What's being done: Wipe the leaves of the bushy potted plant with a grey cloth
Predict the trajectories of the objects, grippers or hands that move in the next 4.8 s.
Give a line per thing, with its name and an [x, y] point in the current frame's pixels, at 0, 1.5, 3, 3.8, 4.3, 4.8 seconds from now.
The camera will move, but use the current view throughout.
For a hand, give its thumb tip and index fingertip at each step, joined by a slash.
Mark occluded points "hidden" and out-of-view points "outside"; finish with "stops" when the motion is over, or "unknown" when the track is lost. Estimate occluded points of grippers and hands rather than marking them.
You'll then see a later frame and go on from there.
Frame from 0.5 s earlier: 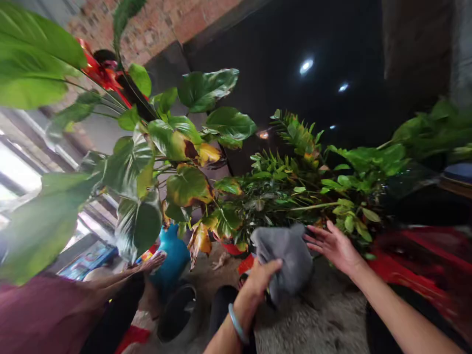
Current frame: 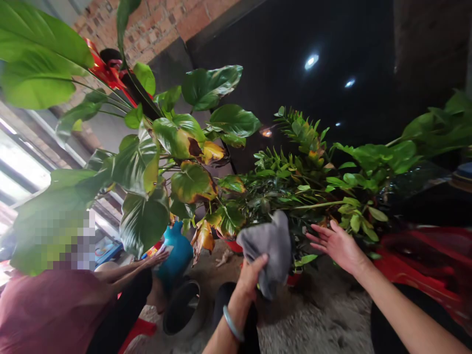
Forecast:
grey cloth: hidden [229, 224] [295, 253] [246, 228] [226, 220] [223, 225]

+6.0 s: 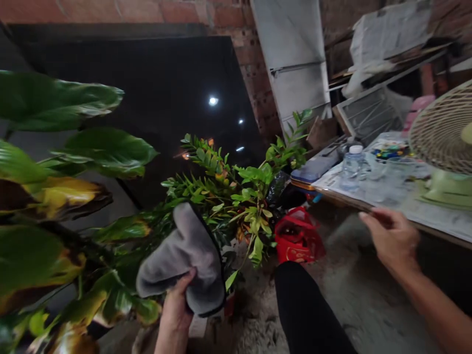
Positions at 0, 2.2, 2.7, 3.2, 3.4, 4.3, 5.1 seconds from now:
grey cloth: [184, 260] [210, 320] [214, 284] [217, 249] [210, 285] [208, 282] [186, 270]
small clear cup: [376, 179] hidden [374, 189] hidden hidden hidden hidden
left hand: [200, 276]/[195, 271] [206, 326]/[202, 320] unknown

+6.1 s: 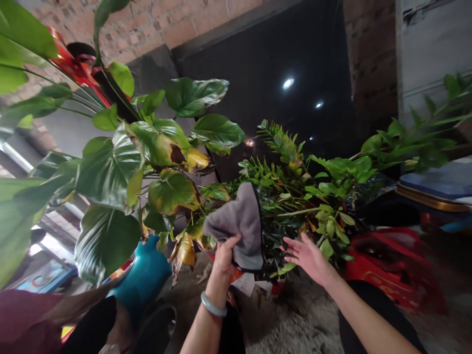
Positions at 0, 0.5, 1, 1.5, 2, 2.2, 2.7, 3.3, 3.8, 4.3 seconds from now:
grey cloth: [238, 224] [231, 228] [221, 238] [214, 236] [220, 254] [225, 241] [219, 238] [221, 242] [221, 233] [232, 237]
left hand: [244, 239]/[239, 233] [238, 237]/[234, 231] [224, 243]/[220, 239] [216, 241]/[212, 234] [222, 257]/[211, 250] [226, 246]/[217, 242] [220, 244]/[211, 237] [227, 250]/[221, 241] [227, 238]/[218, 232] [235, 243]/[227, 234]

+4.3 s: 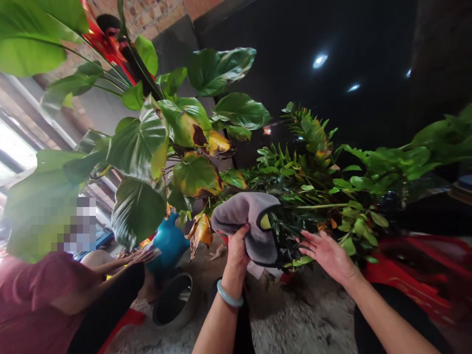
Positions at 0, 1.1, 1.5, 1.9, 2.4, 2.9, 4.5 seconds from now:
grey cloth: [248, 222] [273, 196] [287, 212] [302, 244] [298, 245] [287, 246] [266, 269]
left hand: [251, 228]/[242, 218] [275, 206]/[268, 199] [283, 216]/[276, 207] [297, 243]/[292, 229] [292, 246]/[286, 233] [284, 245]/[275, 234] [261, 265]/[256, 259]

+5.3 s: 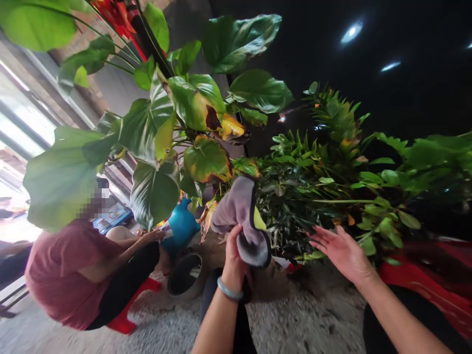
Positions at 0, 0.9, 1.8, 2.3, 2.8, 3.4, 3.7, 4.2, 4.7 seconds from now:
grey cloth: [242, 218] [275, 259] [275, 202] [280, 190] [287, 193] [296, 196] [310, 255] [305, 268] [308, 275]
left hand: [246, 225]/[247, 223] [274, 255]/[274, 254] [276, 213]/[273, 208] [280, 200]/[274, 191] unknown
right hand: [337, 224]/[319, 228] [334, 225]/[318, 227] [338, 224]/[321, 225] [342, 222]/[323, 224] [346, 222]/[323, 225] [346, 221]/[325, 225] [341, 223]/[326, 224] stops

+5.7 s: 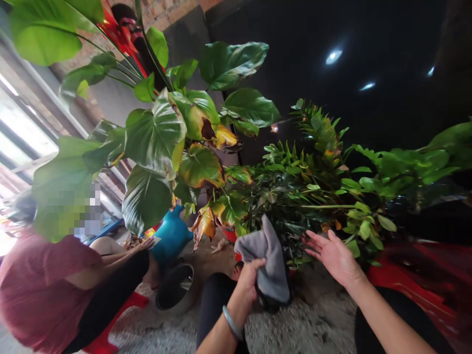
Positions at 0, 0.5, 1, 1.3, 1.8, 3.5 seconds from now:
grey cloth: [265, 258] [244, 219] [242, 206] [269, 265] [283, 267] [302, 247]
left hand: [265, 256]/[265, 251] [247, 228]/[241, 224] [245, 217]/[237, 211] [264, 263]/[259, 254] [272, 265]/[268, 251] [293, 244]/[282, 230]
right hand: [328, 228]/[308, 233] [326, 228]/[308, 233] [325, 229]/[309, 231] [328, 230]/[313, 233] [325, 229]/[311, 233] [332, 228]/[316, 229]

